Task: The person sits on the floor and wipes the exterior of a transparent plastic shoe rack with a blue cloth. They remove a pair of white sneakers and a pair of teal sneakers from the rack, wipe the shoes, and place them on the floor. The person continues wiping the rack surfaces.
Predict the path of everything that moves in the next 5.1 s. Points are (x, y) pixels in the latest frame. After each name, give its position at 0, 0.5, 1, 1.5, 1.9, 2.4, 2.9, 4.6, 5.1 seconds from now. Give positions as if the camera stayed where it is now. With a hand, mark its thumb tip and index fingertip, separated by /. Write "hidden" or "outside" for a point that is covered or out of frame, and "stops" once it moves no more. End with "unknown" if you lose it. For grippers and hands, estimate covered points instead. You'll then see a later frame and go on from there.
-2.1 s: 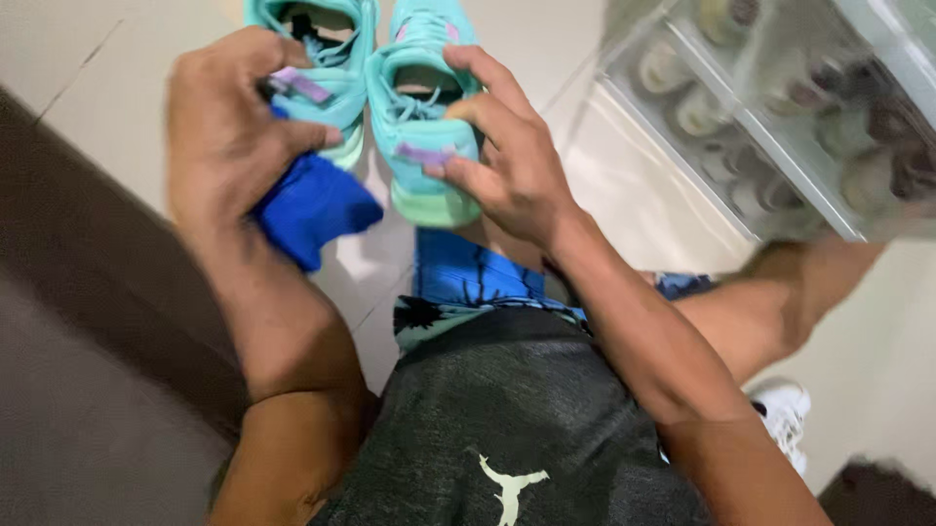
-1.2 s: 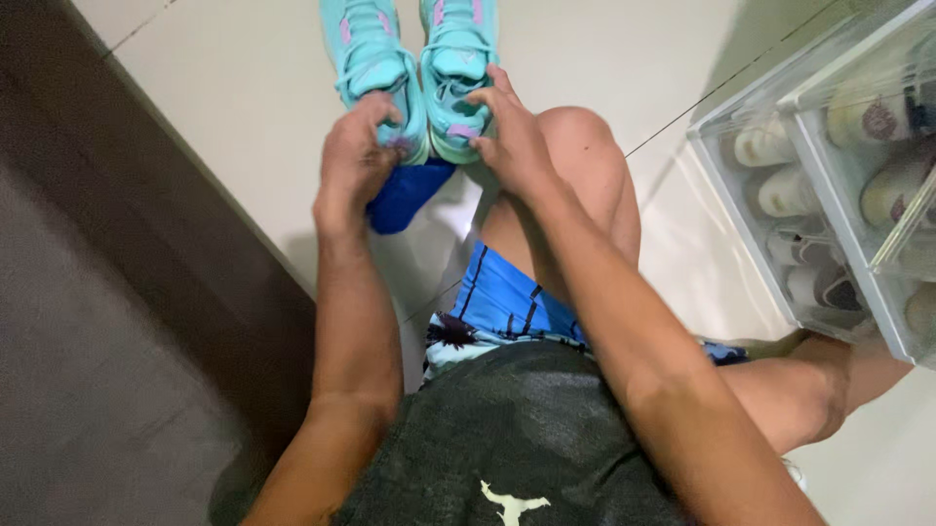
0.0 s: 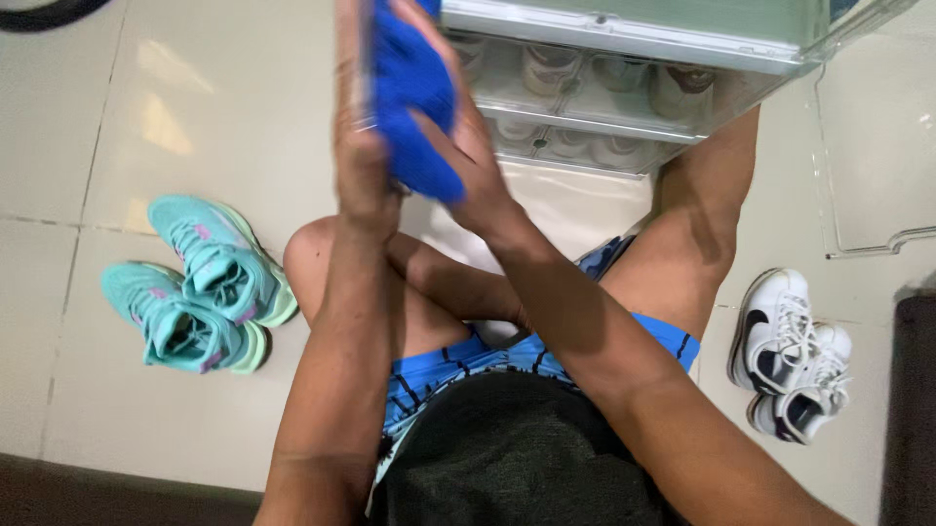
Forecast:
blue cloth: (409, 99) (384, 70) (376, 86) (388, 98) (399, 133) (528, 124) (647, 88) (648, 35) (580, 26)
clear plastic rack door: (366, 73) (340, 81) (339, 82) (352, 78) (345, 70) (397, 62) stops
left hand: (350, 139)/(362, 42) (299, 169)/(359, 84) (283, 146)/(344, 58) (307, 143)/(352, 18) (303, 146)/(346, 21) (497, 183)/(499, 147) (658, 89)/(613, 50) (714, 52)/(705, 56) (656, 52)/(656, 56)
right hand: (423, 126)/(430, 40) (395, 131)/(393, 24) (378, 135)/(369, 24) (397, 155)/(387, 53) (408, 183)/(397, 98) (544, 117)/(529, 86) outside (895, 265)/(901, 242) (804, 184)/(807, 172)

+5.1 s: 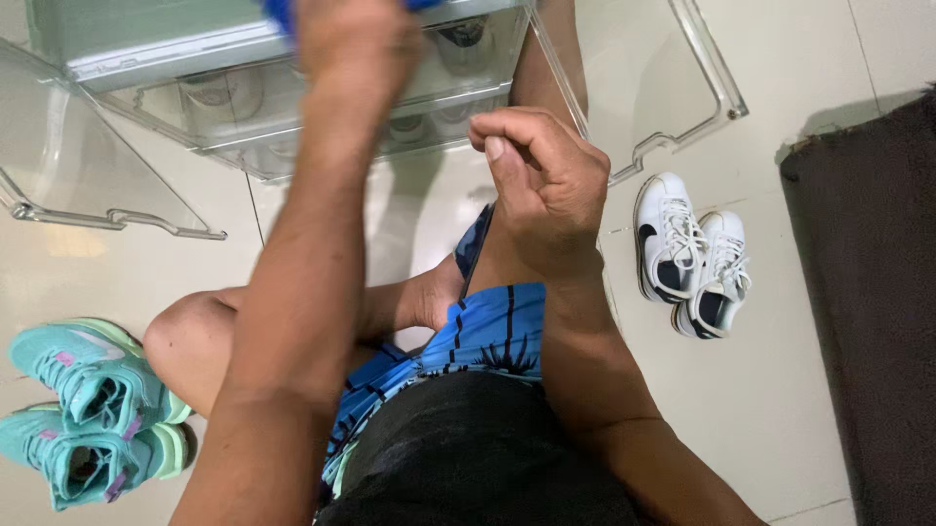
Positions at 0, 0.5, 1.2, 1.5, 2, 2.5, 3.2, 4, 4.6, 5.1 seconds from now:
blue cloth: (285, 15) (253, 19) (197, 26) (234, 23) outside outside outside outside outside outside
clear plastic rack door: (80, 153) (80, 153) (80, 153) (80, 153) (80, 153) (20, 133) (2, 125) outside (2, 131) outside
right hand: (491, 137)/(482, 126) (470, 143)/(458, 132) (391, 147)/(379, 135) (319, 124)/(320, 64) outside outside outside outside outside outside

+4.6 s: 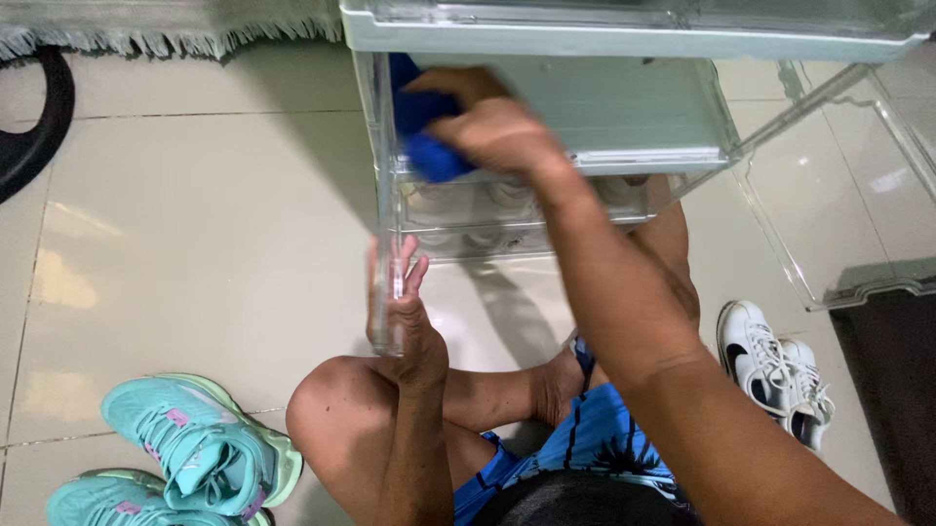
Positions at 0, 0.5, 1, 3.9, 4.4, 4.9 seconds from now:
blue cloth: (424, 124) (428, 92) (450, 66) (465, 94) (645, 144) (528, 277)
clear plastic rack door: (388, 226) (370, 236) stops
left hand: (401, 297)/(376, 245) (368, 293)/(398, 248) (371, 288)/(395, 250) (421, 305)/(434, 267) (417, 300)/(428, 261) (515, 268)/(490, 229)
right hand: (451, 111)/(446, 81) (456, 95)/(421, 78) (471, 91)/(455, 82) (489, 101)/(469, 112) (680, 125)/(701, 96) (561, 287)/(542, 277)

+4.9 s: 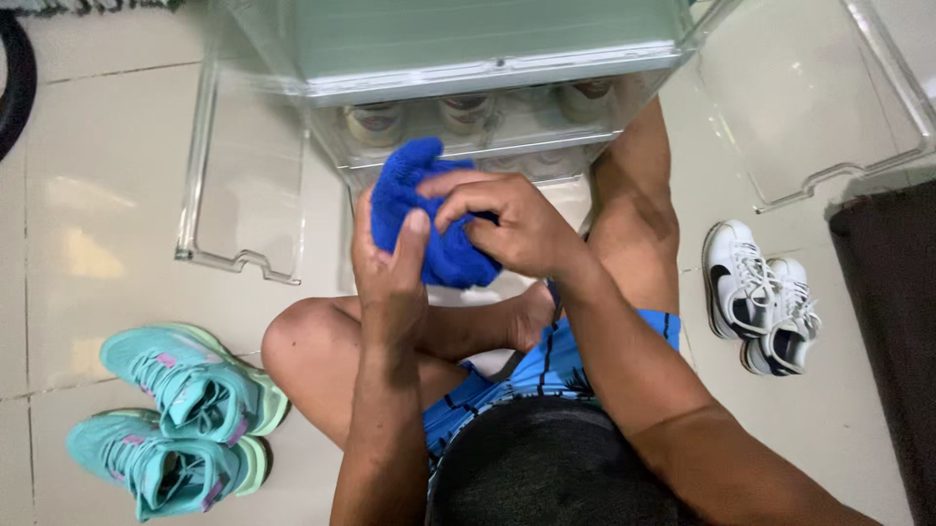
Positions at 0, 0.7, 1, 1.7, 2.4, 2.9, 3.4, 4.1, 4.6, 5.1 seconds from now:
blue cloth: (429, 216) (576, 43) (509, 26) (649, 4) (665, 19) (677, 31) (675, 26) (585, 30) (390, 23) (496, 57)
left hand: (405, 208)/(389, 166) (552, 7)/outside outside (610, 9)/(603, 2) outside (664, 13)/(662, 10) (646, 28)/(653, 20) (539, 18)/(530, 23) outside (464, 19)/(461, 25)
right hand: (470, 226)/(440, 215) (624, 182)/(607, 172) (670, 182)/(659, 146) (685, 180)/(662, 163) (655, 182)/(638, 164) (650, 205)/(633, 190) (642, 196)/(624, 187) (581, 224)/(565, 210) (576, 226)/(561, 214) (557, 232)/(546, 218)

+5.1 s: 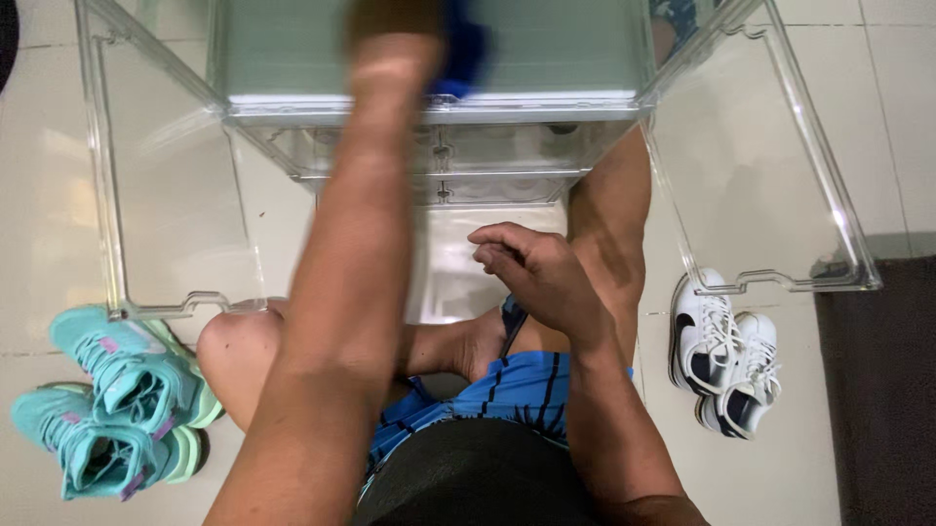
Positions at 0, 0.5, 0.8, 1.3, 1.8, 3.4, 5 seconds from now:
blue cloth: (459, 51) (473, 41) (368, 23) (536, 8) hidden hidden (464, 70)
clear plastic rack door: (168, 175) (168, 175) (168, 175) (168, 175) (168, 175) (206, 171) (221, 168)
left hand: (422, 8)/(422, 13) (417, 14)/(418, 18) outside outside unknown
right hand: (476, 257)/(470, 239) (477, 247)/(471, 228) (503, 247)/(495, 229) (516, 255)/(508, 239) (518, 257)/(509, 241) unknown

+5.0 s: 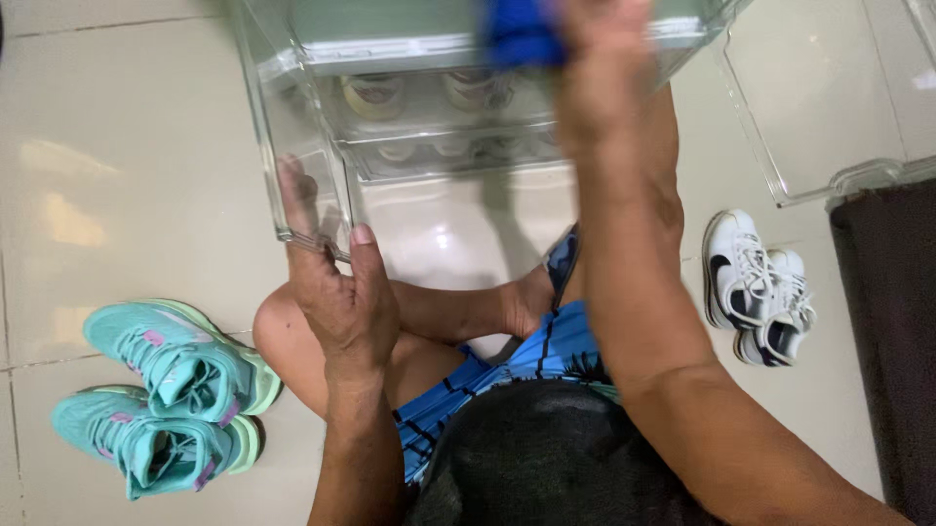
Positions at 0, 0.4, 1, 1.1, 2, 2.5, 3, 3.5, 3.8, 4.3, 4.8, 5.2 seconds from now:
blue cloth: (524, 32) (432, 25) (322, 16) (319, 12) outside outside outside (426, 24) (580, 56) outside outside (682, 3)
clear plastic rack door: (300, 139) (310, 142) (286, 109) (289, 118) (300, 137) (302, 127) (319, 150) (321, 116) stops
clear plastic rack door: (831, 95) (831, 95) (831, 95) (831, 95) (831, 95) (831, 95) (831, 95) (831, 95) (831, 95) (831, 95) (831, 84) (851, 51)
left hand: (357, 235)/(287, 171) (353, 231)/(328, 190) (336, 225)/(293, 165) (337, 225)/(294, 164) (361, 231)/(314, 195) (362, 248)/(344, 215) (371, 260)/(342, 223) (441, 228)/(413, 192) (563, 73)/(534, 27) outside outside outside

